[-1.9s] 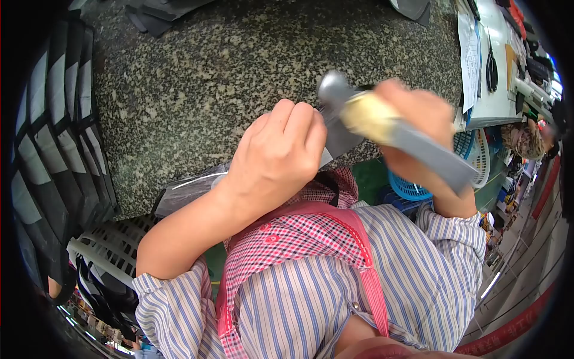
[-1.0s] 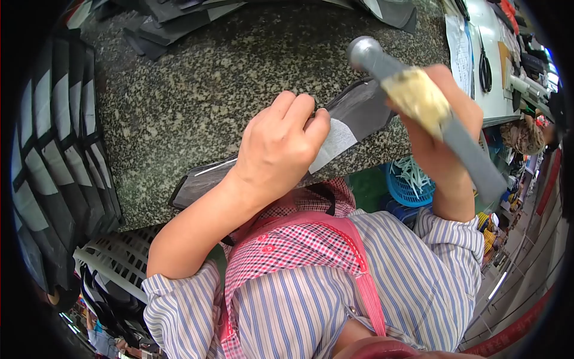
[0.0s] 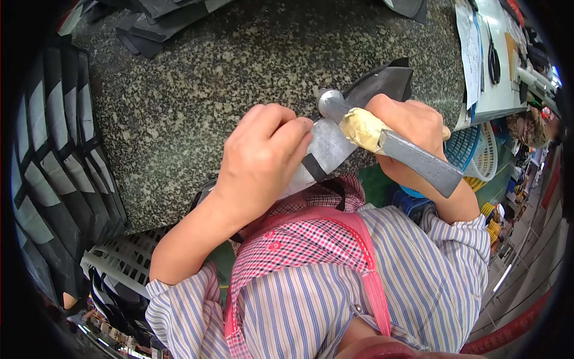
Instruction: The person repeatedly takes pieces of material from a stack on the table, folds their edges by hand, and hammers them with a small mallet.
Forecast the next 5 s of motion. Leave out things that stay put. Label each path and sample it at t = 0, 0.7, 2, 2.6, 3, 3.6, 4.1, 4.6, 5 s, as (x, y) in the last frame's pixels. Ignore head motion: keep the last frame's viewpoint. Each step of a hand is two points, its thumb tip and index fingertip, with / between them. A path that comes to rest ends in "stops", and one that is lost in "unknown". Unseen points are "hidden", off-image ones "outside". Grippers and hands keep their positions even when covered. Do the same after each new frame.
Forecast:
small hammer with taped head: (370, 133) (350, 155) (312, 178) (323, 163) (357, 152) (344, 162) (345, 163) (340, 174) (327, 177)
dark shoe panel with grey patch: (311, 160) (312, 162) (302, 183) (310, 182) (347, 157) (342, 156) (334, 162) (326, 168) (322, 169)
left hand: (300, 139)/(307, 122) (286, 157)/(295, 139) (258, 187)/(261, 175) (250, 193)/(253, 185) (282, 172)/(292, 158) (266, 170)/(279, 161) (251, 166)/(265, 159) (249, 172)/(253, 164) (243, 173)/(241, 165)
right hand: (358, 138)/(373, 121) (340, 157)/(355, 138) (305, 183)/(316, 169) (316, 164)/(323, 161) (330, 169)/(360, 152) (323, 179)/(352, 163) (323, 175)/(347, 152) (305, 188)/(324, 161) (290, 193)/(313, 168)

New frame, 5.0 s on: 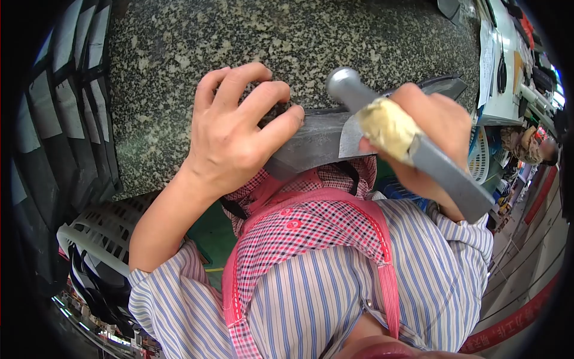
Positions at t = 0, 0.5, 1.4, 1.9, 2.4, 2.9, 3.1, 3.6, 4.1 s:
small hammer with taped head: (393, 132) (359, 133) (339, 139) (330, 141) (389, 141) (394, 136) (391, 134) (464, 93) (460, 60)
dark shoe panel with grey patch: (377, 128) (376, 123) (370, 126) (371, 136) (403, 147) (413, 150) (406, 151) (439, 195) hidden
left hand: (283, 126)/(287, 113) (280, 131)/(280, 114) (283, 139)/(287, 125) (279, 145)/(258, 145) (297, 128)/(311, 116) (296, 140)/(305, 139) (285, 160)/(288, 151) (337, 143)/(350, 117) unknown
right hand: (347, 148)/(379, 122) (326, 154)/(364, 130) (316, 151)/(348, 129) (322, 151)/(344, 131) (357, 158)/(388, 141) (361, 155)/(386, 139) (361, 153)/(390, 136) (430, 99)/(443, 85) (447, 63)/(449, 49)

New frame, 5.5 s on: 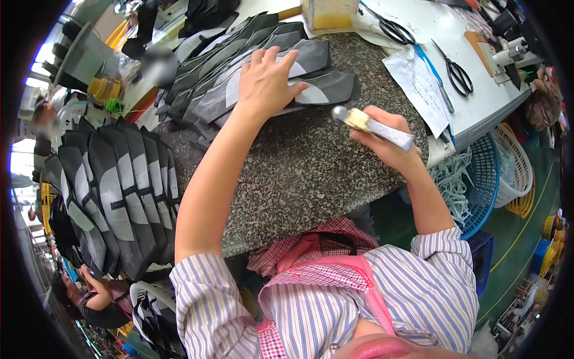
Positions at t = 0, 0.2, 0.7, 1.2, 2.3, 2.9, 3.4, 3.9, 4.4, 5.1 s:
small hammer with taped head: (363, 123) (336, 93) (335, 88) (337, 175) (343, 181) (329, 170) (336, 161) (329, 170) (321, 174) (319, 178)
dark shoe panel with grey patch: (265, 76) (267, 64) (237, 158) (269, 210) (281, 224) (277, 220) (277, 221) stops
left hand: (303, 81)/(291, 49) (311, 62)/(292, 40) (181, 166)/(162, 144) (321, 184)/(307, 169) (304, 176)/(303, 167) (298, 180)/(297, 170) (293, 187)/(298, 176) (293, 192)/(297, 179) (293, 191)/(294, 177) (292, 202)/(295, 191)
right hand: (348, 133)/(358, 124) (322, 100)/(332, 90) (330, 94)/(326, 82) (344, 182)/(342, 176) (335, 194)/(336, 181) (329, 181)/(328, 168) (320, 172)/(324, 160) (327, 182)/(322, 167) (322, 183)/(320, 168) (317, 186)/(314, 172)

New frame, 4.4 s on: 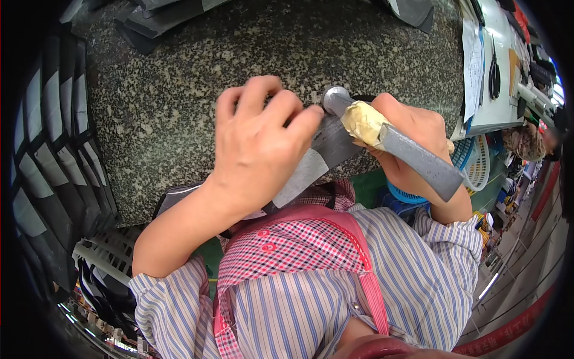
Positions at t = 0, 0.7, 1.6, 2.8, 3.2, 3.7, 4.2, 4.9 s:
small hammer with taped head: (370, 127) (375, 140) (431, 100) (375, 135) (364, 144) (359, 156) (316, 181) (339, 165)
dark shoe panel with grey patch: (272, 196) (268, 186) (300, 158) (304, 159) (304, 163) (301, 164) (295, 167) (314, 160)
left hand: (298, 131)/(312, 111) (293, 150)/(305, 133) (306, 128)/(317, 113) (282, 151)/(295, 131) (273, 160)/(280, 143) (257, 168)/(264, 155) (252, 175)/(254, 165) (265, 167)/(272, 155)
right hand: (363, 140)/(375, 119) (362, 148)/(375, 128) (404, 100)/(409, 82) (353, 141)/(371, 127) (344, 145)/(366, 137) (325, 154)/(338, 139) (299, 181)/(308, 165) (331, 176)/(335, 164)

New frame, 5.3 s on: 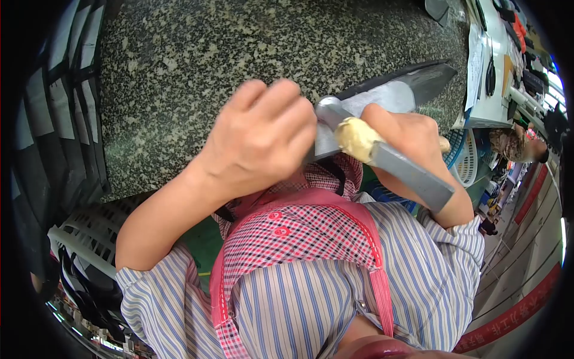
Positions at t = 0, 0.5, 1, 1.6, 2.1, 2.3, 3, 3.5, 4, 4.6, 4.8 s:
small hammer with taped head: (363, 143) (350, 139) (330, 146) (336, 130) (318, 147) (317, 148) (338, 129) (305, 123) (454, 113) (447, 125) (447, 86)
dark shoe panel with grey patch: (361, 118) (352, 120) (345, 118) (339, 119) (337, 119) (335, 120) (332, 121) (342, 130) (386, 131) hidden hidden
left hand: (293, 136)/(294, 124) (264, 126)/(282, 112) (253, 125)/(261, 110) (244, 128)/(248, 113) (242, 134)/(242, 118) (241, 132)/(242, 117) (247, 142)/(247, 132) (241, 147)/(235, 133) (322, 131)/(345, 99) unknown
right hand: (357, 144)/(367, 131) (351, 143)/(354, 127) (331, 142)/(342, 126) (333, 139)/(346, 115) (306, 150)/(325, 129) (305, 151)/(325, 130) (298, 139)/(323, 118) (298, 130)/(315, 113) (426, 112)/(436, 106) (424, 131)/(437, 122) (433, 96)/(440, 88)

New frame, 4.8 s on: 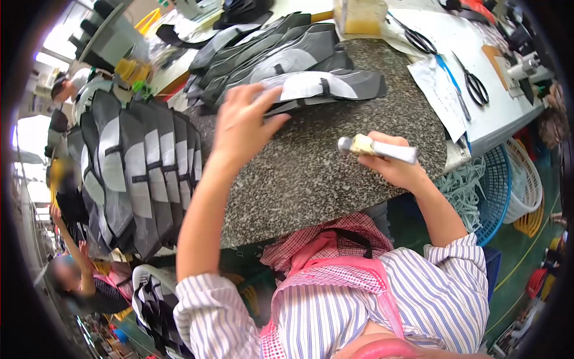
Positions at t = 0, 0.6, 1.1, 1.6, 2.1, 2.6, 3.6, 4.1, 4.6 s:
small hammer with taped head: (368, 146) (382, 116) (333, 115) (335, 119) (391, 98) (351, 174) (352, 164) hidden hidden
dark shoe panel with grey patch: (318, 86) (329, 42) (326, 62) (102, 78) (300, 190) (292, 203) (292, 203) (292, 203) hidden
dark shoe panel with grey patch: (226, 38) (226, 38) (226, 38) (226, 38) (226, 38) (224, 40) (273, 9) hidden hidden
left hand: (280, 118)/(278, 88) (313, 44)/(307, 43) (328, 81)/(319, 51) (100, 78)/(102, 77) (313, 201)/(296, 158) (233, 57)/(223, 50) outside (266, 166)/(249, 137) (308, 224)/(311, 206)
right hand: (358, 160)/(365, 151) (368, 118)/(365, 111) (323, 85)/(324, 74) (330, 85)/(333, 82) (387, 75)/(393, 73) (361, 188)/(351, 173) (344, 176)/(353, 166) (343, 165)/(344, 153) (434, 166)/(435, 163)

